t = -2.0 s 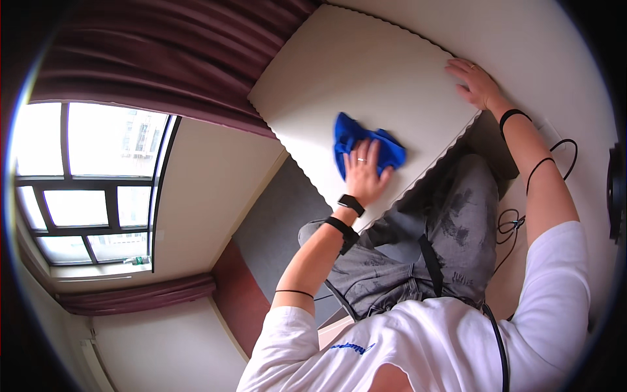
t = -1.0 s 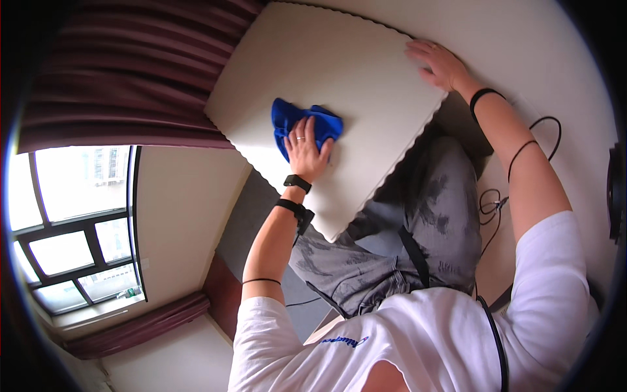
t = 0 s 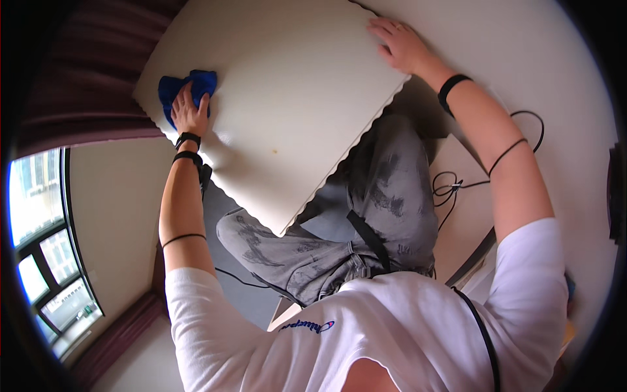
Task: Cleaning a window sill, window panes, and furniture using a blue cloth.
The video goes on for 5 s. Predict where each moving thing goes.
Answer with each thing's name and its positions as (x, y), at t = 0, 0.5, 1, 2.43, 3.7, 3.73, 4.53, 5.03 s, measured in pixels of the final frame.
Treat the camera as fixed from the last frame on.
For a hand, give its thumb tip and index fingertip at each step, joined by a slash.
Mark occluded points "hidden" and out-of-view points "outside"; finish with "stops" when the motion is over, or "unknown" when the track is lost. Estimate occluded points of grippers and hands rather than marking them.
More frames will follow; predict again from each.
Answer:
blue cloth: (186, 93) (262, 111) (224, 158) (296, 301) (292, 308) (294, 305) (292, 306) (265, 319)
left hand: (206, 95)/(189, 81) (297, 130)/(276, 101) (229, 168)/(217, 148) (303, 286)/(290, 292) (289, 293)/(289, 311) (288, 290)/(288, 307) (333, 282)/(346, 293) (316, 274)/(332, 279)
right hand: (375, 44)/(365, 26) (277, 73)/(280, 64) (291, 121)/(274, 88) (269, 311)/(267, 318) (295, 318)/(298, 323) (293, 315)/(297, 323) (291, 306)/(303, 317) (269, 321)/(275, 328)

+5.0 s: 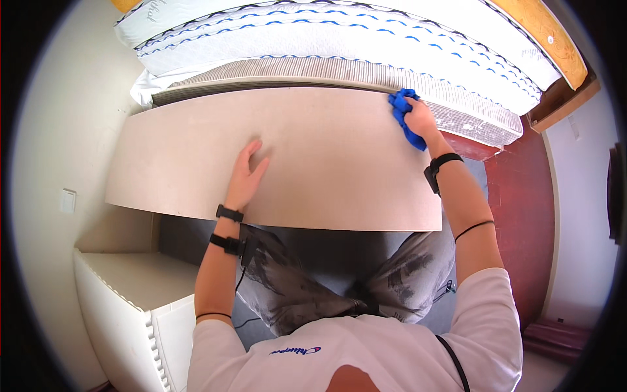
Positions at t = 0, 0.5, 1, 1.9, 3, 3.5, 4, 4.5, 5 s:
blue cloth: (407, 116) (292, 120) (411, 115) (396, 102) (353, 114) (423, 116) (409, 106) (413, 101) (425, 104)
left hand: (269, 160)/(261, 144) (280, 172)/(275, 155) (276, 187)/(266, 166) (296, 178)/(289, 154) (300, 180)/(294, 161) (300, 180)/(292, 158) (314, 198)/(304, 169) (320, 220)/(310, 190) (337, 195)/(330, 166)
right hand: (401, 111)/(400, 98) (289, 126)/(293, 100) (407, 111)/(414, 96) (393, 95)/(396, 85) (353, 115)/(351, 94) (418, 111)/(422, 103) (401, 91)/(408, 88) (397, 90)/(405, 84) (415, 97)/(417, 94)

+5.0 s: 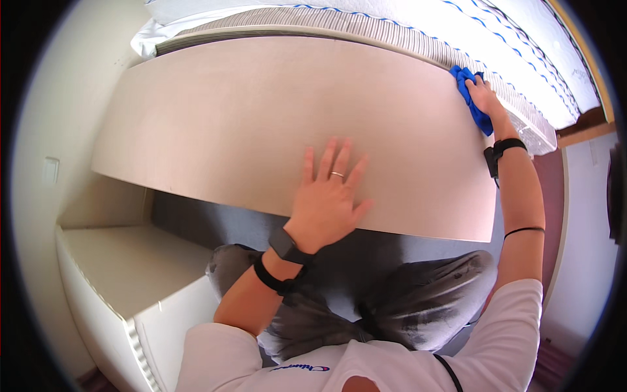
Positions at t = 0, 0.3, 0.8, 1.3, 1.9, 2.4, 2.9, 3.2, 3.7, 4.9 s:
blue cloth: (471, 96) (483, 105) (466, 105) (443, 98) (445, 102) (442, 105) (448, 122) (463, 175) (362, 192) (410, 201)
left hand: (365, 199)/(361, 158) (409, 186)/(409, 149) (425, 176)/(429, 145) (368, 175)/(367, 143) (315, 209)/(312, 174) (272, 172)/(257, 148) (267, 163)/(259, 153) (264, 169)/(261, 166) (256, 168)/(254, 166) (254, 168)/(253, 167)
right hand: (462, 85)/(463, 82) (476, 96)/(482, 86) (467, 96)/(479, 90) (441, 91)/(454, 77) (434, 94)/(451, 77) (430, 97)/(445, 76) (441, 120)/(452, 94) (457, 174)/(469, 143) (348, 200)/(364, 157) (405, 206)/(414, 170)

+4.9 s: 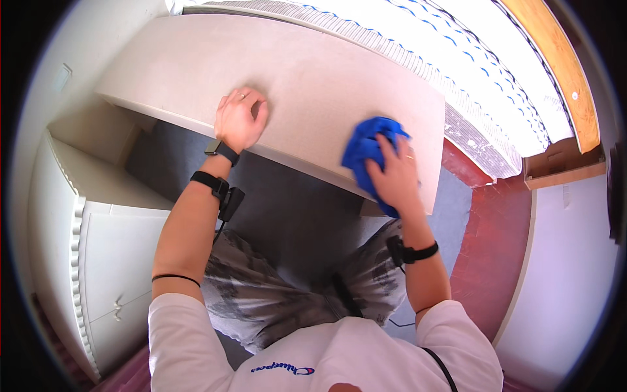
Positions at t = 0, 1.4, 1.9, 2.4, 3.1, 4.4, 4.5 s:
blue cloth: (376, 159) (393, 129) (373, 102) (345, 92) (434, 110) (415, 90) (404, 86)
left hand: (262, 103)/(262, 102) (260, 102)/(259, 100) (257, 100)/(256, 99) (258, 100)/(258, 98) (253, 103)/(252, 103) (258, 95)/(254, 85) (261, 93)/(257, 83)
right hand: (372, 161)/(383, 135) (382, 125)/(399, 104) (363, 101)/(375, 80) (331, 92)/(345, 70) (419, 96)/(434, 91) (409, 81)/(424, 75) (398, 78)/(412, 69)

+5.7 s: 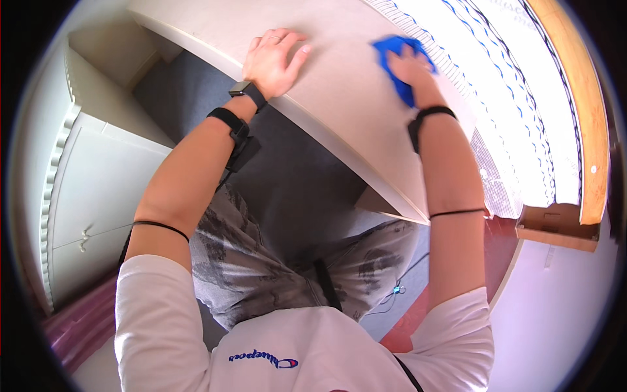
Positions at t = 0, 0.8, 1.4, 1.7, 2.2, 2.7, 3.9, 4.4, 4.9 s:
blue cloth: (402, 65) (453, 111) (313, 54) (439, 104) (327, 52) (455, 98) (442, 103) (305, 56) (442, 104)
left hand: (309, 47)/(307, 36) (307, 48)/(304, 38) (300, 46)/(299, 39) (315, 51)/(308, 42) (318, 54)/(312, 42) (322, 51)/(313, 38) (312, 58)/(303, 44) (302, 54)/(298, 43) (295, 55)/(287, 46)
right hand: (390, 54)/(409, 45) (441, 96)/(458, 92) (303, 54)/(319, 31) (444, 91)/(459, 86) (320, 54)/(337, 32) (437, 91)/(449, 81) (435, 93)/(452, 91) (288, 61)/(297, 38) (430, 92)/(448, 90)

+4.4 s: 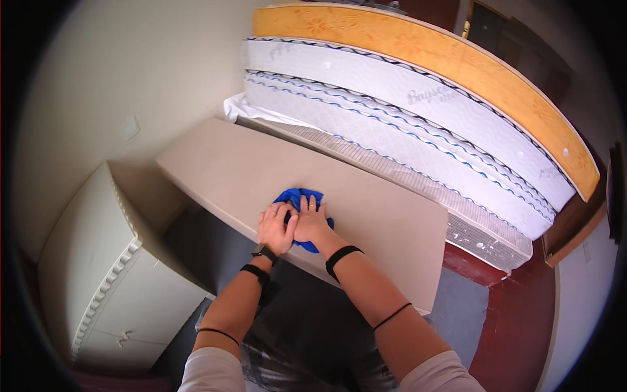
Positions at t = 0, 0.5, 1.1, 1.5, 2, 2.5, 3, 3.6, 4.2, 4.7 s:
blue cloth: (302, 216) (419, 213) (364, 206) (356, 207) (411, 219) (322, 215) (426, 212) (317, 216) (334, 239) (300, 203)
left hand: (297, 218)/(292, 209) (292, 219)/(286, 212) (300, 215)/(294, 210) (290, 213)/(285, 208) (304, 216)/(296, 207) (294, 215)/(287, 208) (299, 216)/(293, 210) (301, 216)/(294, 208) (335, 256)/(342, 225) (302, 217)/(306, 189)
right hand: (290, 222)/(293, 202) (405, 209)/(421, 198) (347, 206)/(363, 193) (335, 211)/(350, 193) (401, 213)/(418, 202) (311, 219)/(322, 199) (412, 204)/(429, 197) (299, 219)/(308, 198) (398, 262)/(411, 242) (408, 253)/(422, 238)

